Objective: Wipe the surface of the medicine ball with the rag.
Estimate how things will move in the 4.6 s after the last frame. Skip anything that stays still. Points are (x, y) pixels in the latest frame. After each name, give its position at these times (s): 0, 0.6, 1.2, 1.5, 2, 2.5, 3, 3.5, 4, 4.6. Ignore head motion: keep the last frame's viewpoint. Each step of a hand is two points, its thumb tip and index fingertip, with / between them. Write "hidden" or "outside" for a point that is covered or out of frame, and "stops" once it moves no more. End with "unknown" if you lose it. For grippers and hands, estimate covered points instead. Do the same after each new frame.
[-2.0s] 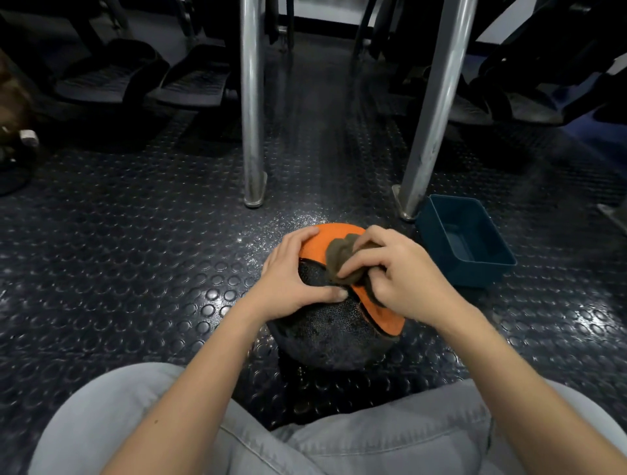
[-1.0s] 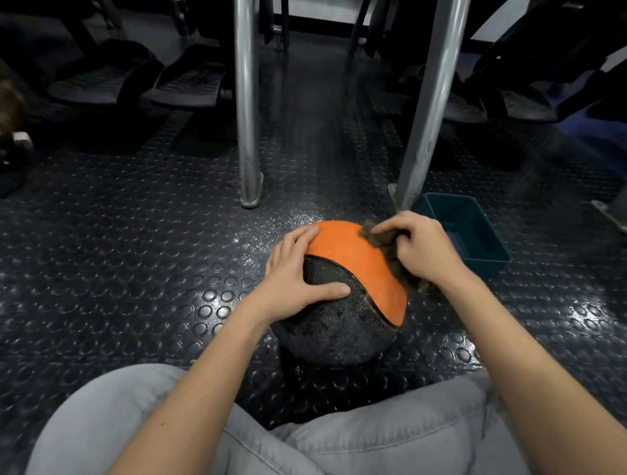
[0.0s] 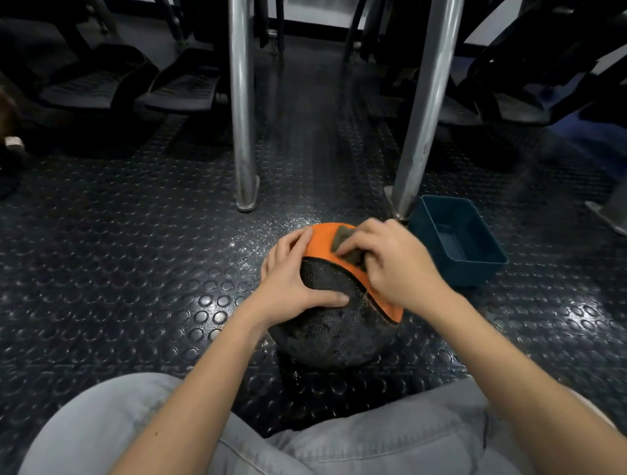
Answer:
orange and black medicine ball: (333, 296) (331, 290) (316, 277) (314, 279) (317, 282) (319, 281) (316, 282) (315, 280) stops
dark olive rag: (350, 246) (386, 255) (381, 248) (342, 238) (369, 242) (381, 254) (389, 258) (373, 240) (348, 230) (342, 257)
left hand: (360, 305)/(316, 225) (350, 283)/(309, 220) (299, 241)/(306, 220) (308, 248)/(308, 224) (316, 262)/(315, 231) (323, 260)/(315, 228) (310, 263)/(307, 233) (316, 277)/(305, 225) (325, 268)/(314, 220) (324, 270)/(312, 221)
right hand: (369, 248)/(336, 253) (399, 247)/(366, 242) (391, 252)/(370, 232) (369, 251)/(342, 234) (383, 239)/(355, 227) (391, 240)/(365, 226) (405, 246)/(381, 231) (387, 236)/(371, 224) (347, 233)/(347, 231) (337, 266)/(335, 263)

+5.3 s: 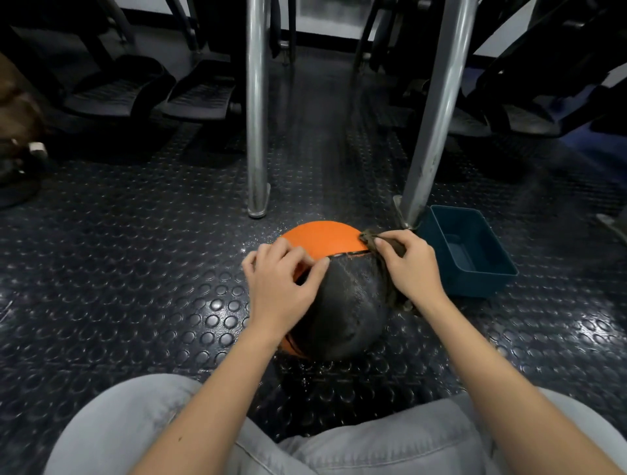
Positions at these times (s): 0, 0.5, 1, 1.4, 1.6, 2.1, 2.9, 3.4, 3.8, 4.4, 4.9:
orange and black medicine ball: (328, 290) (313, 290) (312, 290) (316, 290) (317, 291) (313, 290) (310, 288) (308, 285) (315, 284) (318, 284) (320, 288)
dark olive rag: (384, 255) (348, 273) (373, 263) (366, 254) (339, 254) (353, 271) (360, 285) (386, 285) (352, 279) (394, 264) (386, 262)
left hand: (327, 256)/(314, 265) (310, 245)/(307, 229) (308, 246)/(304, 232) (317, 248)/(314, 233) (319, 248)/(316, 234) (311, 244)/(310, 229) (303, 241)/(300, 229) (294, 238)/(288, 221) (309, 250)/(306, 219) (315, 258)/(315, 225) (312, 262)/(321, 234)
right hand: (377, 236)/(374, 235) (340, 261)/(341, 258) (360, 235)/(360, 230) (361, 235)/(359, 232) (334, 265)/(331, 266) (342, 261)/(340, 257) (349, 259)/(346, 258) (379, 254)/(377, 248) (344, 265)/(342, 262) (391, 237)/(390, 234) (382, 230)/(379, 227)

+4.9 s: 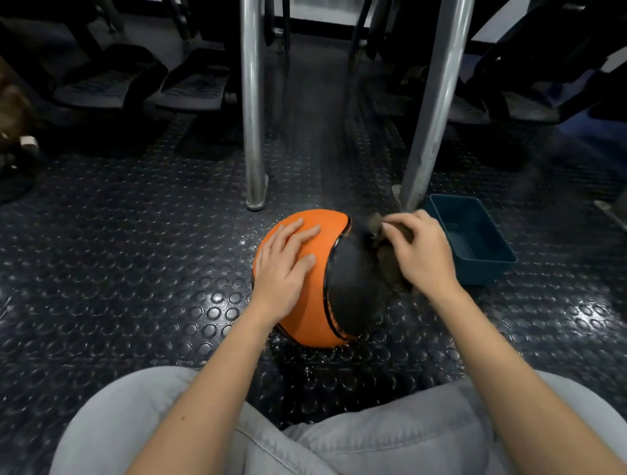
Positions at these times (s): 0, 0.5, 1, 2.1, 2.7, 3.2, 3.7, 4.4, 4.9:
orange and black medicine ball: (321, 278) (321, 279) (317, 277) (314, 282) (299, 285) (305, 289) stops
dark olive rag: (387, 251) (379, 253) (368, 250) (374, 267) (384, 273) (357, 268) (370, 273) (393, 261) (378, 267)
left hand: (314, 252)/(322, 224) (311, 254)/(320, 226) (302, 250)/(309, 225) (309, 230)/(308, 220) (305, 223)/(312, 215) (310, 236)/(322, 226) (324, 239)/(333, 233) stops
right hand: (383, 219)/(380, 217) (375, 220)/(369, 218) (363, 217)/(360, 213) (368, 233)/(362, 231) (366, 233)/(362, 228) (339, 237)/(332, 231) (349, 245)/(339, 238) (383, 226)/(372, 218) (360, 239)/(348, 230)

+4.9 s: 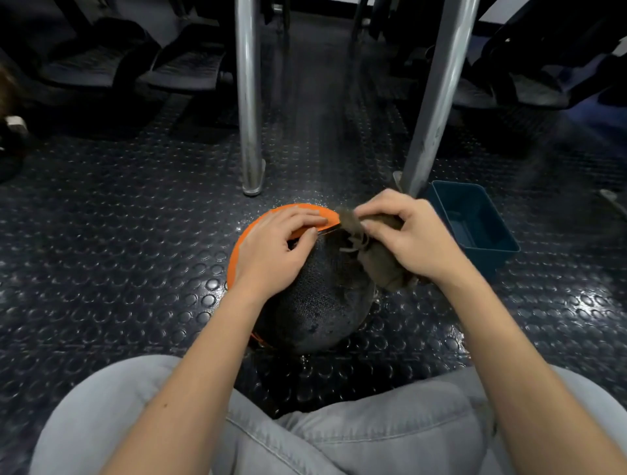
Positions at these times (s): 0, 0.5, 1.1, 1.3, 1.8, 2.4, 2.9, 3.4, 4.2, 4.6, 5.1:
dark olive rag: (377, 255) (382, 259) (387, 248) (391, 260) (394, 258) (371, 264) (377, 263) (394, 259) (395, 264) (363, 262) (384, 254)
left hand: (317, 224)/(328, 217) (320, 223)/(331, 217) (315, 224)/(328, 217) (320, 223)/(331, 217) (318, 223)/(330, 216) (319, 223)/(329, 217) (316, 220)/(328, 214) (316, 222)/(328, 217) (322, 233)/(332, 228) (312, 212)/(309, 204) (301, 206)/(298, 200)
right hand: (358, 225)/(346, 216) (367, 235)/(356, 230) (370, 219)/(361, 208) (377, 238)/(365, 234) (383, 230)/(375, 225) (349, 238)/(339, 229) (357, 246)/(347, 238) (388, 234)/(377, 230) (383, 232)/(374, 226) (346, 236)/(340, 229) (381, 222)/(374, 211)

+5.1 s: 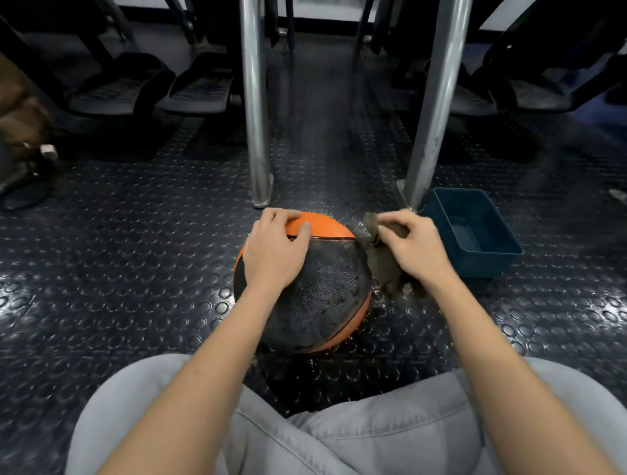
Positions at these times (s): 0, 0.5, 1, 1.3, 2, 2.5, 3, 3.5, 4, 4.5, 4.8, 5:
dark olive rag: (384, 259) (358, 271) (391, 283) (368, 271) (369, 277) (393, 287) (386, 275) (364, 271) (388, 278) (394, 276) (393, 278) (365, 270)
left hand: (304, 216)/(302, 211) (319, 223)/(320, 216) (316, 221)/(319, 217) (318, 221)/(322, 217) (321, 221)/(324, 218) (324, 221)/(326, 217) (320, 225)/(323, 219) stops
right hand: (380, 229)/(374, 219) (350, 244)/(339, 237) (380, 257)/(372, 248) (362, 246)/(352, 238) (353, 247)/(345, 239) (384, 250)/(375, 245) (378, 239)/(369, 232) (350, 246)/(342, 235) (374, 254)/(364, 247) (385, 249)/(377, 244) (380, 255)/(371, 250) (353, 247)/(345, 237)

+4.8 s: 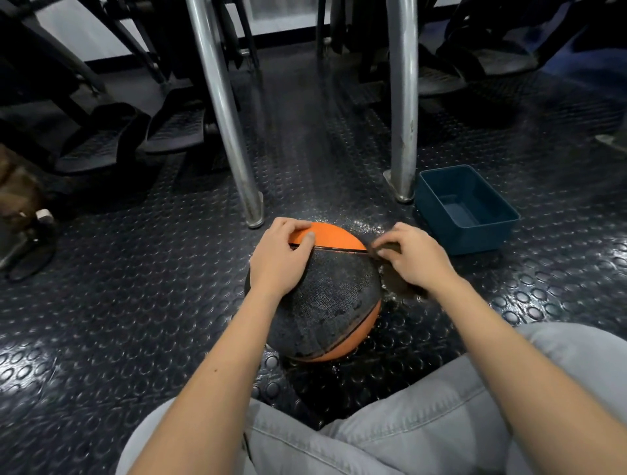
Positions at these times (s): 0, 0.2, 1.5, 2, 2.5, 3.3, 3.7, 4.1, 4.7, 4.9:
dark olive rag: (394, 271) (362, 270) (372, 274) (369, 279) (351, 286) (360, 275) (352, 272) (358, 269) (358, 276) (363, 266)
left hand: (308, 228)/(312, 224) (309, 231)/(313, 225) (309, 237)/(292, 231) (301, 241)/(294, 232) (309, 256)/(310, 236) (307, 262)/(305, 228) (312, 261)/(296, 216) (324, 263)/(311, 218) (294, 234)/(298, 231) (319, 249)/(310, 232)
right hand: (377, 251)/(367, 248) (347, 250)/(336, 243) (358, 248)/(349, 241) (345, 254)/(335, 250) (326, 272)/(318, 271) (334, 251)/(325, 250) (319, 242)/(310, 242) (324, 247)/(316, 250) (344, 259)/(334, 256) (351, 248)/(341, 245)

